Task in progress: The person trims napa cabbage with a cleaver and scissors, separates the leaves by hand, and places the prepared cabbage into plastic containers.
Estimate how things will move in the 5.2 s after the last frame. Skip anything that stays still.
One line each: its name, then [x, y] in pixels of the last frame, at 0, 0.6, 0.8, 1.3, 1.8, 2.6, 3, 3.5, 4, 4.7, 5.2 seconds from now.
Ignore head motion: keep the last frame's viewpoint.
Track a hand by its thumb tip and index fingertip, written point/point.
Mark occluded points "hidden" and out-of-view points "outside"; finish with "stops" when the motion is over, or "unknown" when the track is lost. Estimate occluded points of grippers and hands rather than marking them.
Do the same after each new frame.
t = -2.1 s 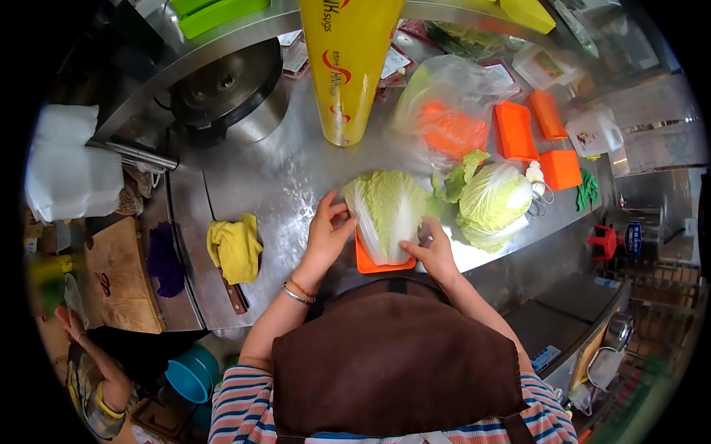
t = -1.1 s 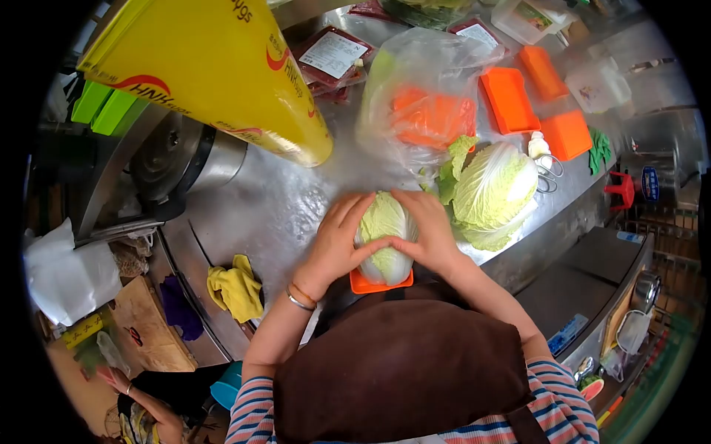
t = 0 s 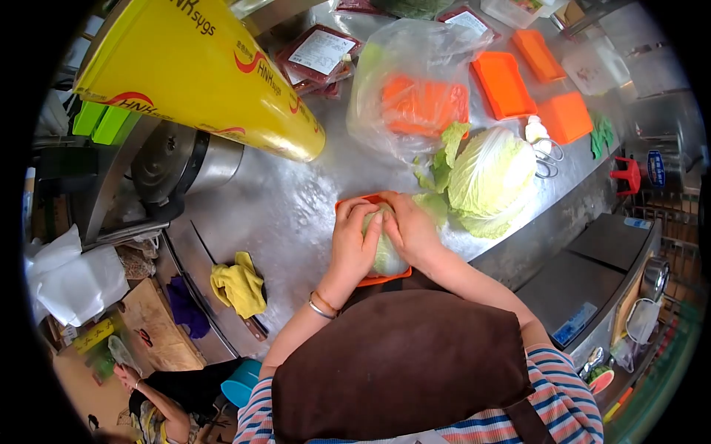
left hand: [378, 216]/[375, 209] [375, 228]/[374, 211] [379, 234]/[375, 215] [376, 221]/[369, 200] [382, 235]/[364, 204] [385, 239]/[364, 207] [336, 246]/[316, 215] [364, 275]/[347, 248] [359, 265]/[339, 233] [358, 271]/[339, 247] [404, 274]/[398, 235]
right hand: [383, 216]/[386, 215] [392, 228]/[390, 206] [389, 237]/[386, 209] [383, 223]/[380, 203] [374, 225]/[375, 198] [376, 237]/[373, 204] [407, 229]/[404, 198] [378, 279]/[372, 236] [381, 272]/[371, 230] [402, 260]/[399, 227] [416, 261]/[413, 234]

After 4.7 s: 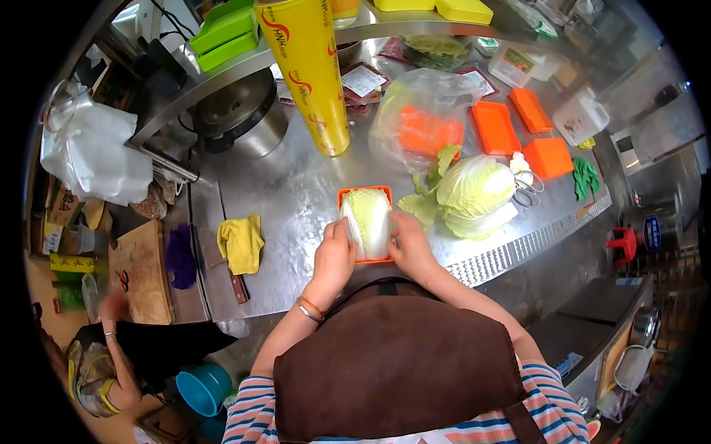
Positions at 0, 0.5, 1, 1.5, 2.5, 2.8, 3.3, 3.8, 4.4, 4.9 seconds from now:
orange plastic tray: [367, 225] [364, 220] [291, 208] [275, 211] stops
orange plastic tray: [494, 129] [494, 129] [494, 129] [494, 129] [529, 110] [395, 197] [379, 219] [388, 235] stops
napa cabbage leaf: [367, 223] [369, 216] [288, 206] [272, 209] stops
napa cabbage leaf: hidden hidden hidden [505, 186] [388, 220] [291, 248] [339, 213] [377, 209] [374, 236] [382, 220]
left hand: [351, 245]/[341, 219] [391, 252]/[391, 210] [311, 228]/[297, 193] [483, 221]/[480, 199] [398, 242]/[384, 233] [304, 272]/[293, 258] [351, 238]/[348, 232] [377, 228]/[354, 198] [371, 219]/[365, 202] [369, 221]/[362, 201]
right hand: [391, 241]/[393, 209] [403, 249]/[404, 221] [479, 256]/[481, 239] [518, 213]/[517, 210] [532, 161]/[529, 153] [425, 243]/[417, 240] [400, 259]/[395, 244] [389, 229]/[385, 222] [375, 234]/[372, 227] [463, 154]/[474, 143]

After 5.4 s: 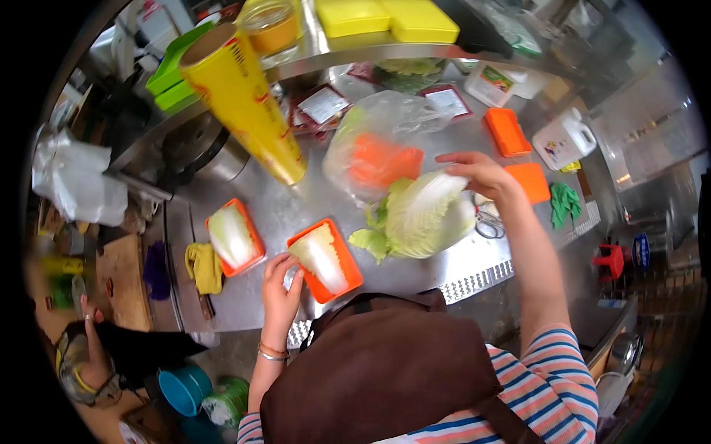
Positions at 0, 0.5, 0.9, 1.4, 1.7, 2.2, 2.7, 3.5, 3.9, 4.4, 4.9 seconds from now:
napa cabbage leaf: [424, 211] [328, 232] [331, 250] [328, 257] [332, 260] [320, 258] [325, 254] [332, 270] [334, 268] [323, 258] hidden
napa cabbage leaf: hidden hidden hidden hidden hidden hidden hidden hidden hidden [420, 203] [337, 248]
left hand: [302, 273]/[297, 261] [318, 250]/[311, 233] [317, 255]/[306, 229] [344, 277]/[332, 249] [337, 270]/[321, 241] [319, 268]/[291, 242] [322, 271]/[295, 241] [330, 256]/[323, 242] [326, 258]/[318, 237] [360, 272]/[359, 259] [342, 263]/[341, 243]
right hand: [446, 168]/[437, 160] [350, 270]/[348, 263] [356, 277]/[360, 269] [358, 292]/[362, 284] [349, 275]/[354, 254] [330, 261]/[333, 237] [331, 265]/[338, 247] [337, 271]/[341, 244] [359, 273]/[360, 244] [424, 192]/[421, 182] [392, 246]/[380, 231]

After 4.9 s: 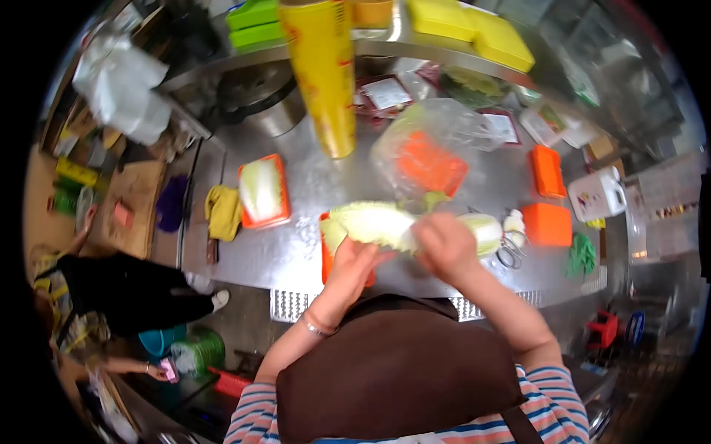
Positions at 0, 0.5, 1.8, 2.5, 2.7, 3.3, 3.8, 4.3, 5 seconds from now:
napa cabbage leaf: [372, 226] [324, 217] [336, 230] [336, 244] [338, 251] [350, 251] [372, 247] [372, 247] hidden
napa cabbage leaf: hidden hidden hidden hidden hidden hidden hidden [442, 275] [354, 232]
left hand: [372, 242]/[375, 224] [342, 221]/[347, 208] [338, 258]/[335, 223] [339, 263]/[337, 227] [342, 267]/[340, 230] [340, 256]/[336, 227] [343, 253]/[339, 221] [390, 276]/[398, 253] [313, 244]/[309, 226]
right hand: [424, 241]/[419, 222] [348, 254]/[353, 253] [345, 252]/[352, 217] [348, 247]/[348, 224] [352, 250]/[349, 228] [354, 251]/[353, 230] [469, 265]/[477, 246] [471, 280]/[472, 272] [367, 258]/[365, 242]

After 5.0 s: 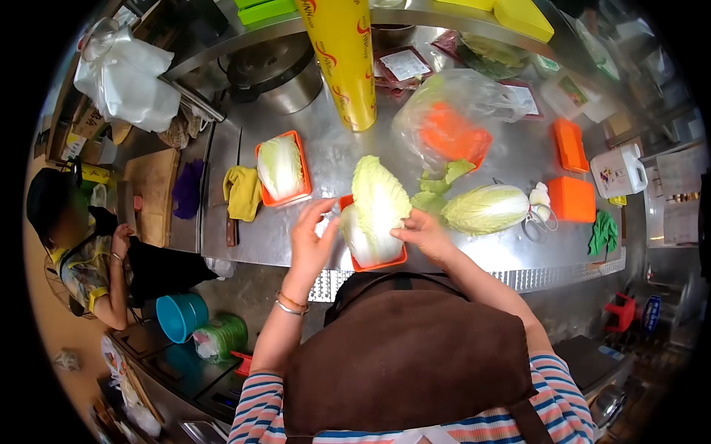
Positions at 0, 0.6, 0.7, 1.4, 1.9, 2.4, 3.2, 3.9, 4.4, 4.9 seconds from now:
napa cabbage leaf: [380, 205] [379, 217] [379, 218] [380, 231] [379, 225] [374, 230] stops
left hand: [338, 219]/[334, 200] [381, 237]/[374, 201] [381, 236]/[374, 201] [381, 244]/[373, 208] [373, 224]/[357, 194] [365, 234]/[356, 207] [352, 253]/[335, 218] [362, 260]/[348, 224] [349, 257]/[346, 224] [357, 249]/[346, 220]
right hand: [394, 232]/[392, 216] [388, 238]/[398, 205] [383, 234]/[388, 192] [385, 253]/[381, 218] [383, 233]/[389, 200] [385, 235]/[388, 208] [405, 255]/[403, 220] [390, 266]/[374, 244] unknown

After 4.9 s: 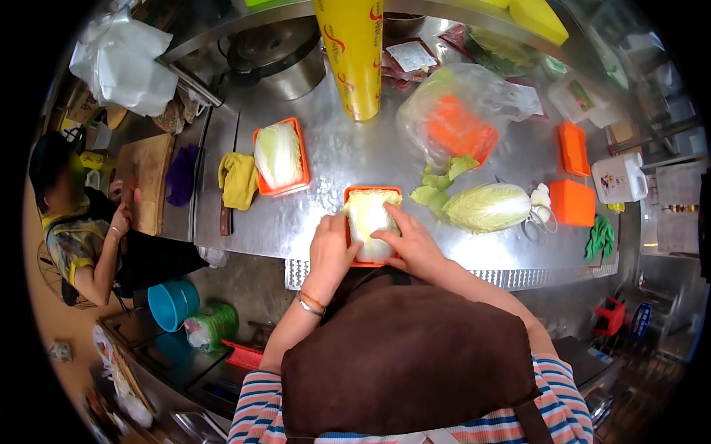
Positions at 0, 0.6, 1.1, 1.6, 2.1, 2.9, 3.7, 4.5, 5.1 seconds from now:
napa cabbage leaf: [372, 224] [388, 215] [388, 215] [388, 215] hidden hidden hidden hidden hidden
napa cabbage leaf: hidden hidden [494, 220] [477, 161] [367, 188] [374, 215] [367, 217] [373, 223] [373, 225]
napa cabbage head: [488, 208] [478, 208] [476, 222] [487, 211] stops
left hand: [355, 243]/[345, 212] [358, 252]/[356, 227] [420, 247]/[425, 228] [412, 228]/[412, 208] [372, 200]/[373, 191] [369, 226]/[371, 193] [363, 244]/[365, 201] [369, 233]/[367, 197] [368, 227]/[365, 192]
right hand: [390, 260]/[376, 234] [497, 233]/[508, 195] [515, 236]/[517, 214] [480, 189]/[468, 172] [376, 221]/[376, 206] [367, 247]/[378, 237] [374, 240]/[375, 200] [379, 235]/[373, 197] [377, 231]/[380, 191]

